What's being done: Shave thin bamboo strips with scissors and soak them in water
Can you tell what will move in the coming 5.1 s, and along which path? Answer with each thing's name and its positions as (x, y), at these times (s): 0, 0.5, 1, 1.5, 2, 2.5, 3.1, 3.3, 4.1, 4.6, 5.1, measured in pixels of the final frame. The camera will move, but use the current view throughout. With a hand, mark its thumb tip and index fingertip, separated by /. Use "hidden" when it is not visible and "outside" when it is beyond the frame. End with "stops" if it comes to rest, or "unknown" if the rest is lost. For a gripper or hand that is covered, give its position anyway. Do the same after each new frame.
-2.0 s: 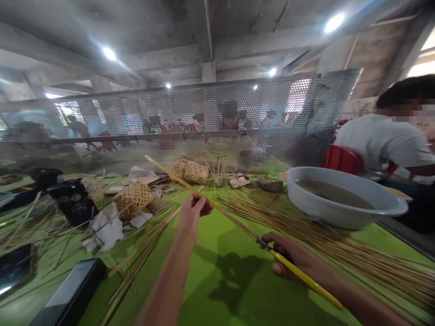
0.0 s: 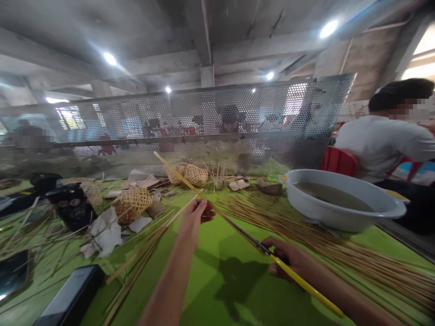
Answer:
long flat bamboo strip: (193, 188) (197, 190) (200, 193) (193, 192) (194, 191) (199, 194) (199, 196) (202, 197) (207, 199) stops
left hand: (209, 200)/(208, 205) (217, 203)/(214, 209) (218, 205)/(216, 211) (208, 199)/(205, 204) (214, 202)/(211, 207) (215, 205)/(214, 211) (209, 200)/(207, 206) (216, 204)/(213, 210) (221, 207)/(219, 213) (223, 207)/(221, 213) (219, 205)/(217, 212)

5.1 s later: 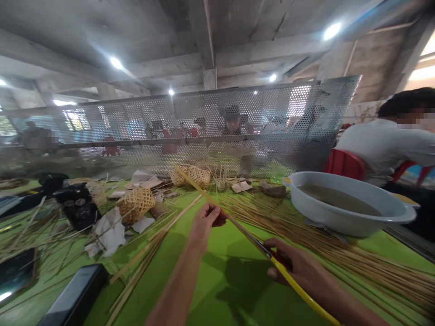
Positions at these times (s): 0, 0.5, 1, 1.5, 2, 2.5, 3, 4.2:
long flat bamboo strip: (212, 200) (213, 201) (212, 202) (215, 204) (214, 202) (215, 204) (216, 206) (221, 208)

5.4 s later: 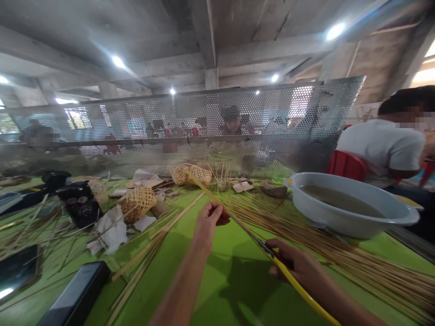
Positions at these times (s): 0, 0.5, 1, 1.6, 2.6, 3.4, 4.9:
scissors with yellow and red handles: (273, 255) (271, 255) (272, 255) (271, 257) (271, 255) (240, 251) (249, 252)
long flat bamboo strip: (224, 206) (224, 207) (224, 208) (220, 210) (223, 209) (206, 209) (212, 210)
left hand: (225, 205)/(223, 211) (228, 207)/(226, 213) (223, 204)/(223, 211) (216, 202)/(215, 208) (220, 202)/(218, 208) (204, 200)/(202, 207) (210, 202)/(209, 209)
right hand: (265, 267)/(263, 253) (266, 267)/(264, 251) (265, 267)/(263, 255) (264, 271)/(263, 255) (264, 266)/(263, 253) (235, 251)/(239, 260) (240, 256)/(244, 253)

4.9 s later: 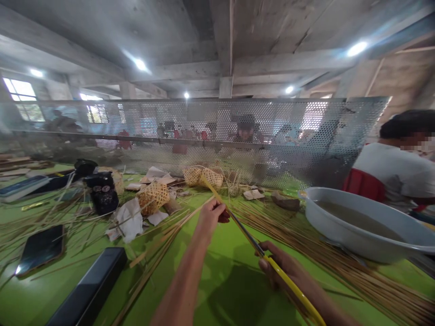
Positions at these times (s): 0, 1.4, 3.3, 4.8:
scissors with yellow and red handles: (266, 256) (292, 259) (280, 244) (280, 244)
long flat bamboo strip: (229, 212) (234, 231) (266, 247) (269, 254)
left hand: (228, 204)/(225, 210) (209, 196)/(206, 204) (264, 223)/(260, 231) (277, 235)/(268, 243)
right hand: (256, 259)/(258, 258) (290, 266)/(281, 257) (265, 234)/(263, 243) (269, 221)/(272, 235)

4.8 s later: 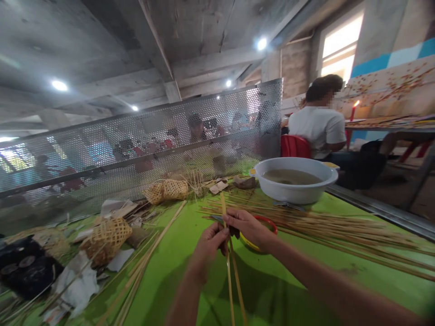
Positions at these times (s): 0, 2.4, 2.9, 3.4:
right hand: (221, 217)/(229, 228) (257, 215)/(253, 215) (256, 209)/(252, 207) (257, 211)/(253, 210)

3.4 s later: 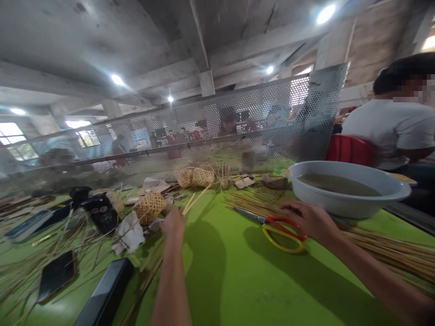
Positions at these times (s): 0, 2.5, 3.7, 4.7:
scissors with yellow and red handles: (270, 225) (267, 224) hidden (271, 237)
pale flat bamboo strip: (185, 210) hidden (187, 202) (191, 202)
right hand: (285, 210)/(280, 208) (285, 233)/(268, 220) unknown

